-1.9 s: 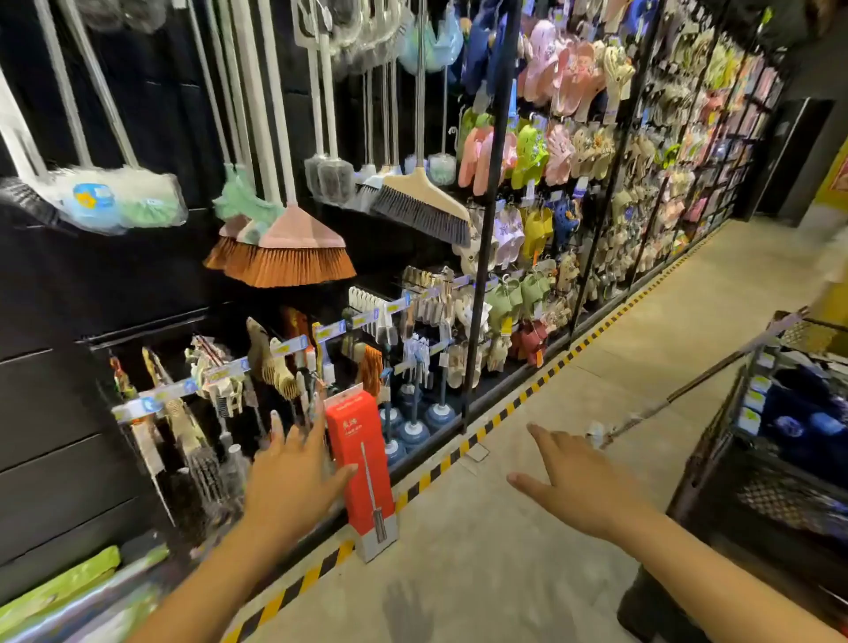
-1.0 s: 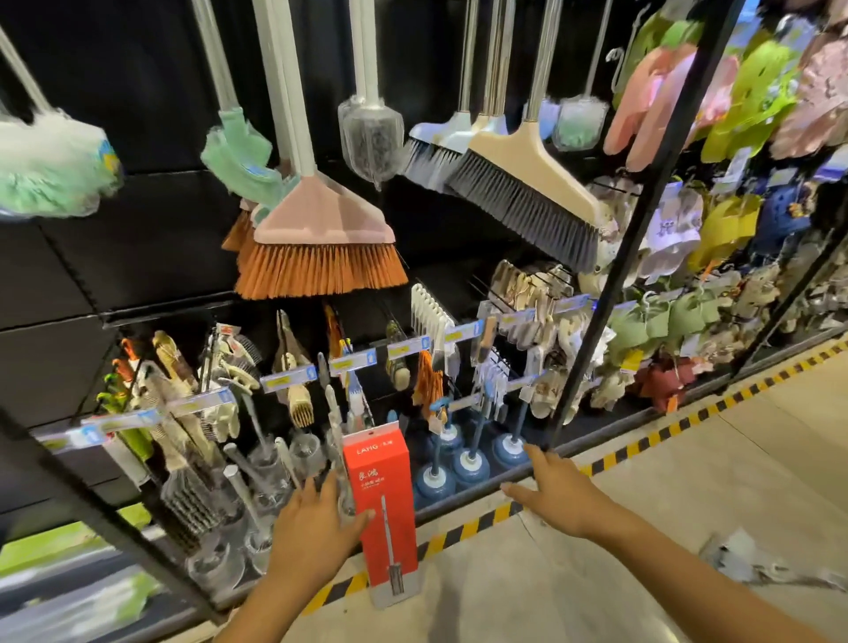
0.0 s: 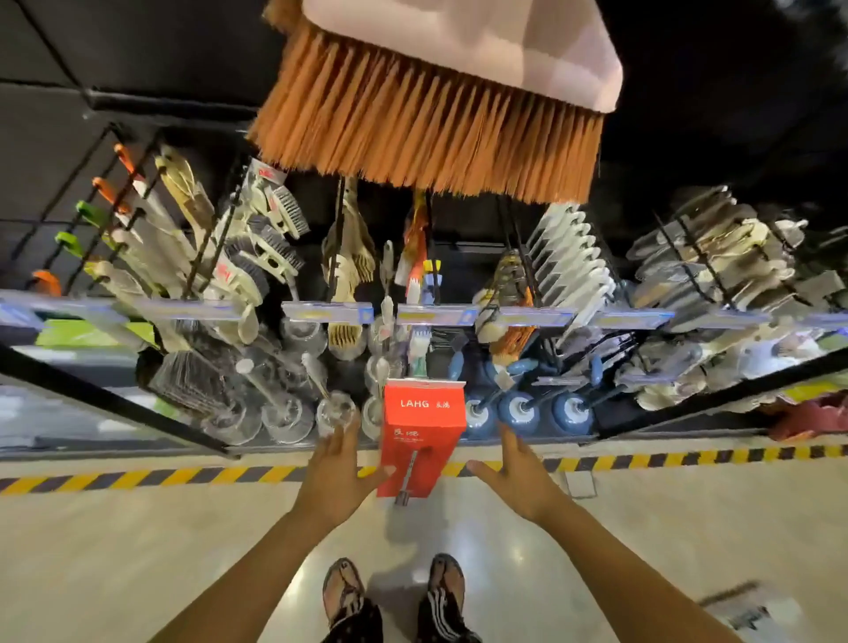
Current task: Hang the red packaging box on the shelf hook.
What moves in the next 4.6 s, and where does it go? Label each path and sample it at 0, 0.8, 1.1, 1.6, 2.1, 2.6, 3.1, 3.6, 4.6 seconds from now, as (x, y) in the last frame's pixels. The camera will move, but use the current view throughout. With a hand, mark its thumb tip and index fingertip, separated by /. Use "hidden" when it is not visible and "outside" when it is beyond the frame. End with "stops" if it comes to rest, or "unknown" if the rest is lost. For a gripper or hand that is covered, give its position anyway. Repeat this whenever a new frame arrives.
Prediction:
tall red mop box: (417, 447) (428, 430) (427, 443) (418, 488) (362, 535) (226, 569) outside outside outside
left hand: (406, 456)/(356, 406) (422, 427)/(385, 378) (422, 446)/(382, 394) (420, 500)/(360, 427) outside/(195, 553) outside unknown
right hand: (468, 455)/(499, 416) (430, 431)/(452, 386) (428, 447)/(457, 400) (430, 494)/(456, 419) (378, 620)/(386, 440) outside outside outside unknown

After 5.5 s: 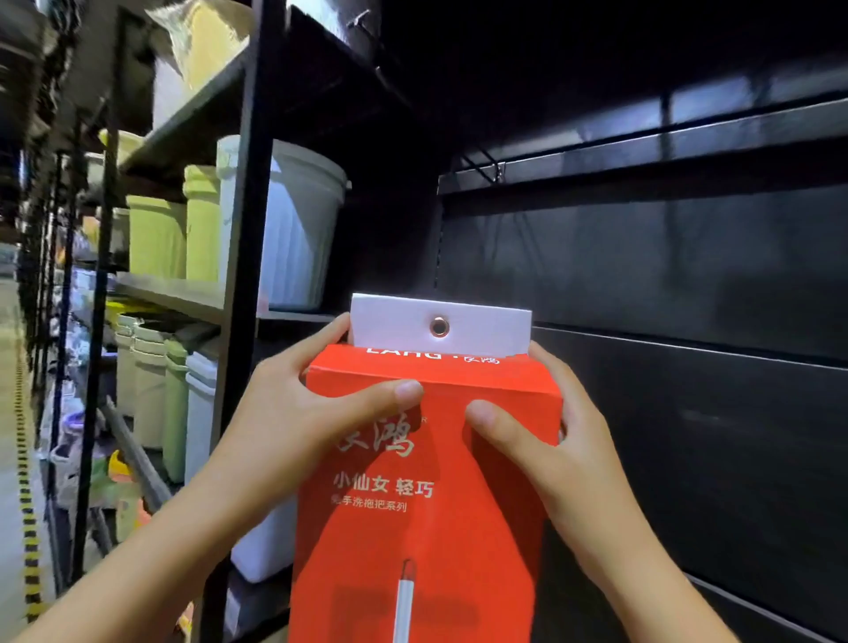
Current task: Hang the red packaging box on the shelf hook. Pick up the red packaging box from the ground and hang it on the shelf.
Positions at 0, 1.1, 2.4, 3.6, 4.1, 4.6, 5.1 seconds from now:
tall red mop box: (421, 530) (353, 246) (412, 238) (452, 292) (381, 301) (381, 301) hidden
left hand: (423, 411)/(406, 330) (339, 120)/(328, 94) (415, 161)/(419, 153) (463, 192)/(419, 172) (495, 210)/(473, 187) (675, 257)/(620, 196) unknown
right hand: (480, 422)/(502, 335) (364, 118)/(392, 96) (436, 165)/(453, 155) (481, 207)/(525, 191) (542, 231)/(618, 179) outside unknown

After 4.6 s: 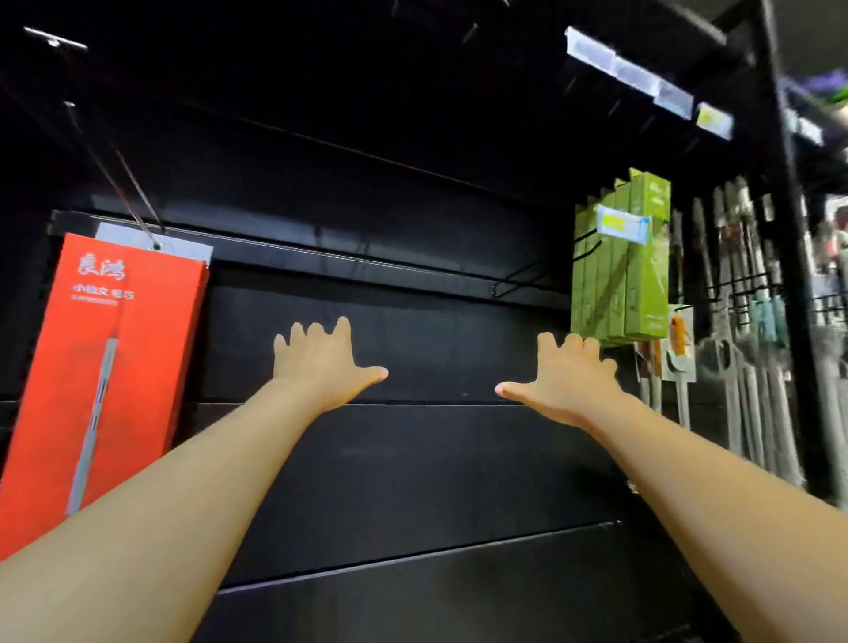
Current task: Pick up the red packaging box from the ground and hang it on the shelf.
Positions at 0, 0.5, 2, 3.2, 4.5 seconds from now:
left hand: (386, 363)/(339, 314) (667, 382)/(593, 337) outside outside unknown
right hand: (494, 379)/(545, 340) outside unknown

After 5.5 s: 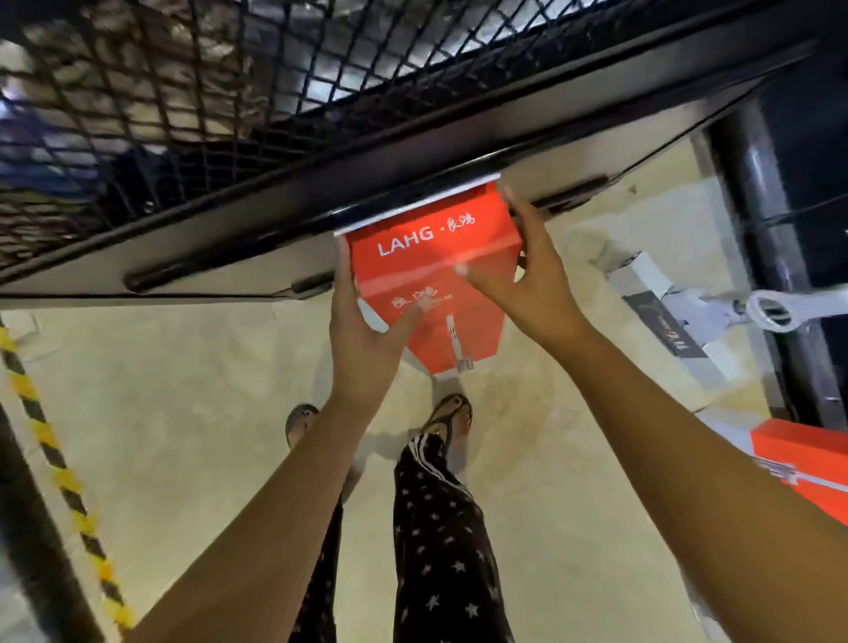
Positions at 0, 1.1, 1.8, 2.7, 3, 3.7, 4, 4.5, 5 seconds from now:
tall red mop box: (437, 285) (478, 316) (565, 411) outside outside outside outside outside outside
left hand: (420, 298)/(346, 242) (504, 407)/(390, 237) unknown
right hand: (452, 266)/(501, 195) (567, 360)/(614, 263) unknown

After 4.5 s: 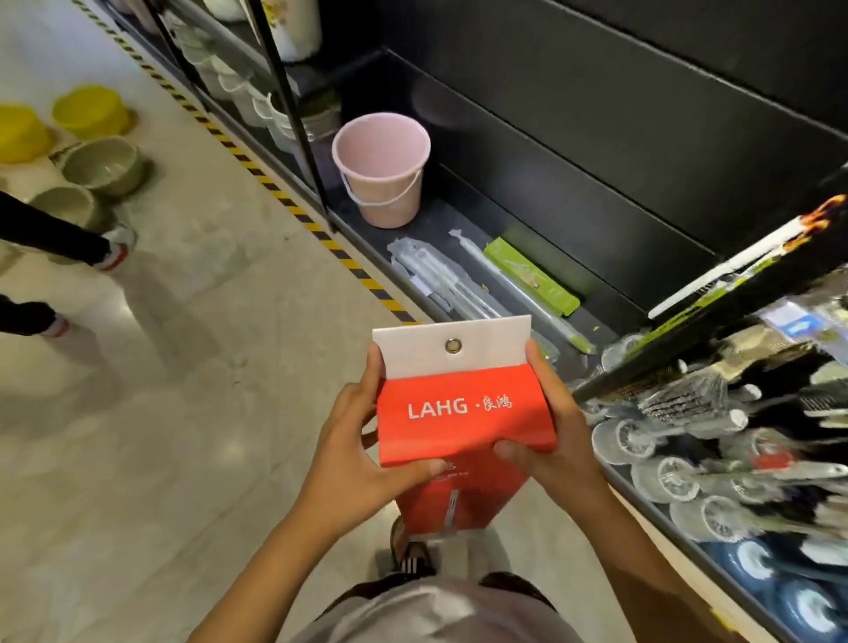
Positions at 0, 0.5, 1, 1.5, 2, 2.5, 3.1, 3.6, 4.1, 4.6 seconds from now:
tall red mop box: (460, 444) (420, 304) (404, 154) outside outside outside outside outside outside outside
left hand: (446, 471)/(372, 342) (404, 240)/(337, 129) (398, 5)/outside outside outside outside outside unknown
right hand: (489, 439)/(523, 339) (441, 226)/(470, 154) outside outside outside outside outside unknown

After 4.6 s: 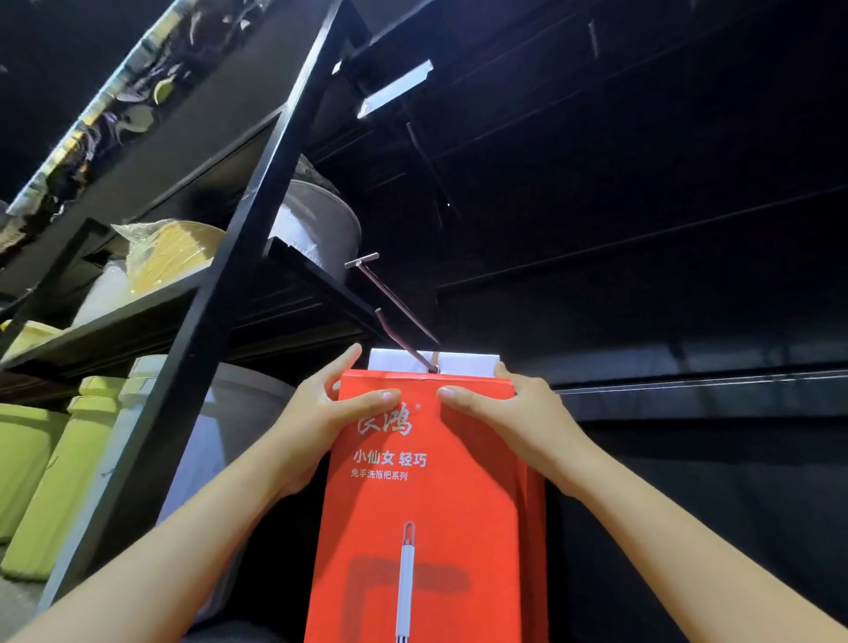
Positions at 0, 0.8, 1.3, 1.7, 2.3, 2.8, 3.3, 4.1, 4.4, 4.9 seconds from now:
tall red mop box: (417, 550) (454, 560) (452, 556) (448, 588) outside outside hidden hidden hidden hidden
left hand: (400, 405)/(362, 341) (441, 432)/(396, 379) (432, 429)/(396, 384) (434, 426)/(384, 393) (497, 503)/(430, 443) unknown
right hand: (435, 391)/(454, 375) (461, 421)/(513, 430) (471, 423)/(494, 452) (478, 427)/(526, 443) (730, 571)/outside unknown

